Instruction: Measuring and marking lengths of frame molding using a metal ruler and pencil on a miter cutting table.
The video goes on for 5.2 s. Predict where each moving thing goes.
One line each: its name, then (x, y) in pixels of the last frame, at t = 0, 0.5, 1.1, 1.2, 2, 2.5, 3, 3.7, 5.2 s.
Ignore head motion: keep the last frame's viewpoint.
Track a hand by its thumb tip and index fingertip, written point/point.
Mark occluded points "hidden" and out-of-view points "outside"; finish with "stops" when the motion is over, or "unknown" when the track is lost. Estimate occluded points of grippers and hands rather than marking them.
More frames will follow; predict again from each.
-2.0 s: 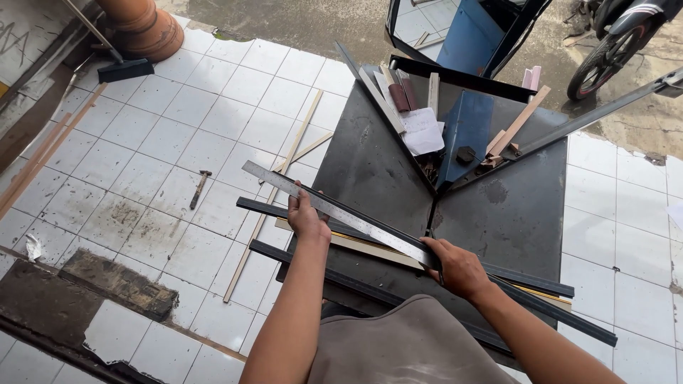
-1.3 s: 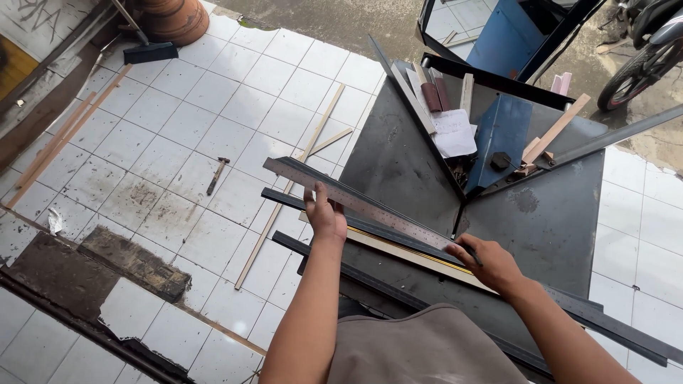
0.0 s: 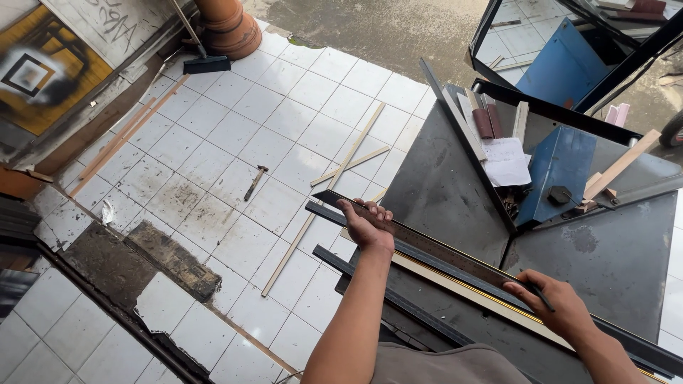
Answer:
long metal ruler: (497, 279) (497, 282) (496, 285) (497, 281) (506, 220) (539, 223) (549, 223) (505, 243) (462, 274)
black frame molding with gold and cream trim: (480, 265) (476, 265) (478, 267) (478, 265) (484, 206) (515, 208) (530, 209) (481, 225) (448, 257)
black pencil: (541, 298) (542, 303) (545, 308) (543, 304) (555, 232) (574, 231) (595, 234) (546, 253) (521, 299)
left hand: (338, 200)/(361, 205) (335, 203)/(364, 202) (343, 202)/(372, 202) (341, 199)/(368, 202) (318, 162)/(345, 163) (337, 161)/(359, 160) (357, 156)/(377, 152) (325, 173)/(346, 172) (314, 197)/(344, 200)
right hand: (509, 283)/(516, 295) (511, 290)/(515, 291) (512, 292)/(515, 301) (511, 287)/(515, 297) (518, 218)/(531, 235) (541, 215)/(554, 234) (561, 214)/(576, 236) (513, 235)/(524, 255) (492, 276)/(500, 294)

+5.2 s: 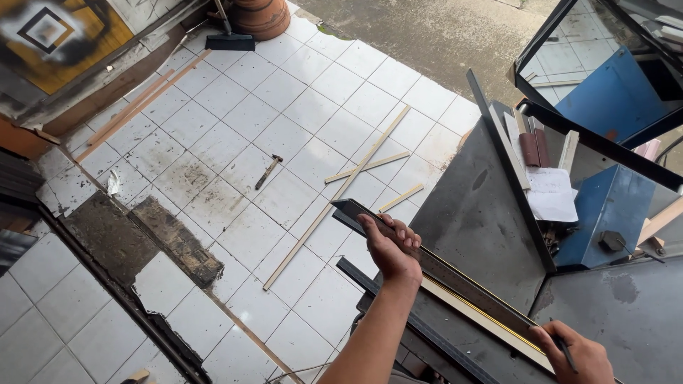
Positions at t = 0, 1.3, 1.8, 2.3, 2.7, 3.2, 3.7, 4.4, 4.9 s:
long metal ruler: (512, 323) (522, 327) (518, 326) (525, 314) (531, 310) (547, 301) (536, 283) (525, 283) (484, 262)
black frame molding with gold and cream trim: (496, 301) (506, 304) (502, 302) (504, 290) (509, 285) (519, 271) (503, 247) (484, 243) (454, 231)
black pencil: (566, 353) (574, 356) (573, 354) (586, 344) (591, 335) (605, 330) (594, 317) (652, 340) outside
left hand: (358, 217)/(392, 225) (366, 220)/(397, 225) (360, 220)/(392, 226) (345, 199)/(372, 206) (346, 190)/(374, 197) (352, 166)/(379, 171) (540, 274)/(527, 258) (453, 221)/(438, 211) (412, 202)/(402, 196)
right hand: (534, 323)/(539, 342) (541, 326)/(541, 341) (539, 322)/(541, 341) (547, 328)/(554, 342) (547, 313)/(557, 337) (557, 304)/(566, 324) (548, 288)/(555, 306) (613, 316)/(595, 327) outside/(661, 316)

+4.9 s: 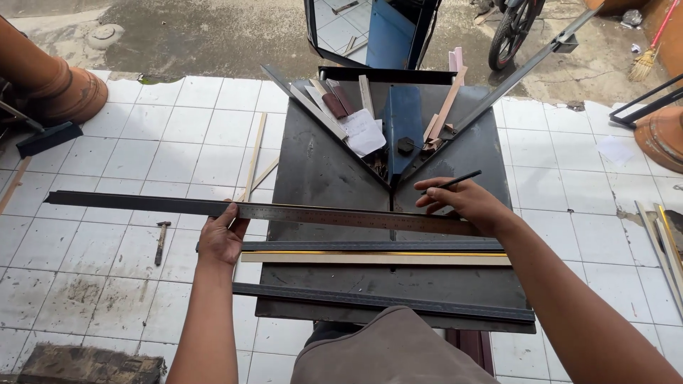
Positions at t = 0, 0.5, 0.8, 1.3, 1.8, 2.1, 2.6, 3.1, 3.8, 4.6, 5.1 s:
long metal ruler: (326, 218) (315, 220) (313, 221) (310, 219) (308, 220) (309, 221) (308, 221) (307, 221) (307, 221) (340, 254) (364, 272)
black frame molding with gold and cream trim: (288, 207) (279, 212) (280, 212) (278, 210) (276, 210) (276, 211) (275, 211) (275, 212) (274, 213) (310, 245) (339, 265)
black pencil: (455, 181) (453, 174) (451, 175) (450, 174) (448, 177) (449, 178) (449, 179) (449, 180) (457, 180) (421, 259) (447, 272)
left hand: (235, 205)/(228, 204) (222, 210)/(217, 207) (219, 210)/(215, 207) (214, 209)/(211, 203) (214, 208)/(210, 203) (214, 207)/(210, 202) (214, 209)/(210, 203) (213, 210)/(209, 204) (211, 211)/(206, 206) (292, 242)/(285, 241) (323, 269)/(318, 278)
right hand: (427, 193)/(417, 189) (427, 198)/(426, 202) (425, 206)/(429, 203) (424, 204)/(425, 203) (421, 209)/(423, 208) (422, 211)/(424, 210) (423, 212)/(425, 211) (421, 214)/(425, 212) (428, 206)/(428, 204) (401, 254)/(402, 258) (429, 262)/(428, 261)

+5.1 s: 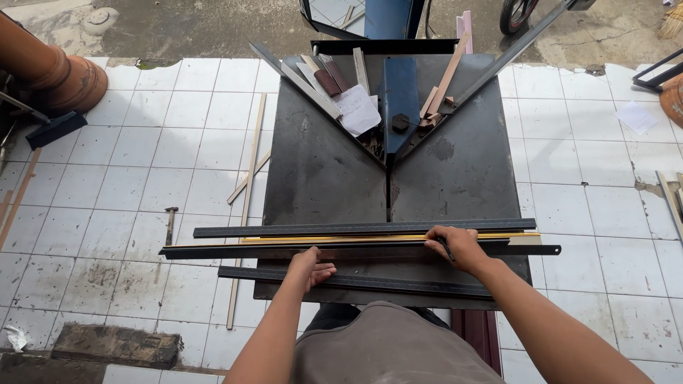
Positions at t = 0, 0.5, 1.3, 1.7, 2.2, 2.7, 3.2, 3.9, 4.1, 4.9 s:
black frame molding with gold and cream trim: (336, 247) (311, 233) (330, 215) (368, 84) (524, 118) (480, 100) (483, 90) (480, 88) (483, 86) (484, 82)
black pencil: (447, 251) (445, 253) (418, 271) stops
left hand: (319, 252)/(316, 260) (296, 224)/(308, 224) (292, 207)/(305, 207) (362, 189)/(362, 168) (391, 215)/(385, 211) (398, 206)/(392, 201) (378, 183)/(371, 178) (356, 177)/(347, 159) stops
right hand: (427, 242)/(427, 240) (424, 236)/(424, 231) (382, 235)/(371, 209) (380, 157)/(375, 158) (487, 139)/(476, 155) (446, 138)/(465, 132) (443, 132)/(463, 124) (440, 135)/(457, 123) (443, 135)/(457, 121) (428, 146)/(445, 130)

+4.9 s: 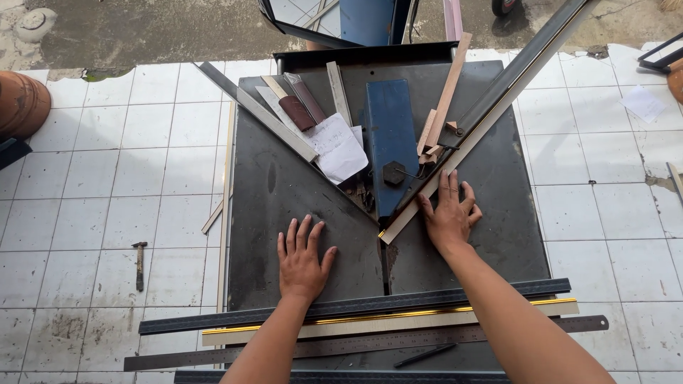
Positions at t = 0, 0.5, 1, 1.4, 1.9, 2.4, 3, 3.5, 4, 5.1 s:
black frame molding with gold and cream trim: (491, 114) (489, 118) (486, 116) (477, 89) (487, 113) (487, 116) (482, 98) (485, 107) (482, 116) (487, 128)
left hand: (337, 249)/(322, 224) (335, 248)/(322, 224) (335, 249)/(324, 227) (332, 212)/(322, 194) (335, 242)/(324, 221) (333, 246)/(322, 226) (332, 222)/(322, 203) (333, 234)/(324, 216) (336, 227)/(334, 227) (315, 239)/(311, 214)
right hand: (423, 196)/(443, 173) (418, 203)/(436, 178) (418, 204)/(436, 179) (412, 170)/(430, 145) (417, 198)/(436, 174) (416, 201)/(435, 176) (416, 179)/(434, 155) (417, 190)/(435, 167) (415, 200)/(433, 174) (417, 215)/(413, 209)

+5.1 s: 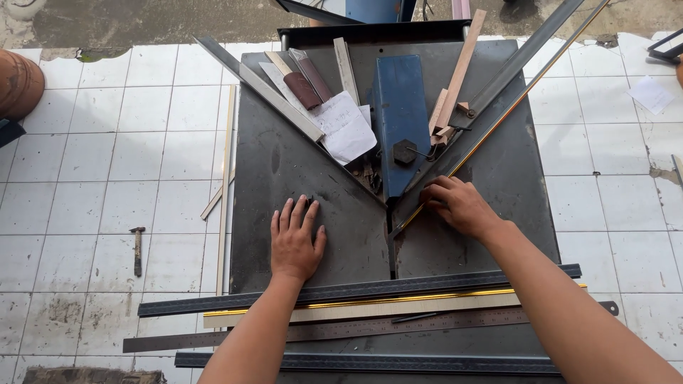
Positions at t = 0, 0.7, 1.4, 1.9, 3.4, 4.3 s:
right hand: (427, 205)/(423, 199) (428, 187)/(441, 166) (421, 193)/(436, 168) (422, 194)/(436, 171) (418, 212)/(410, 200) (424, 190)/(445, 162)

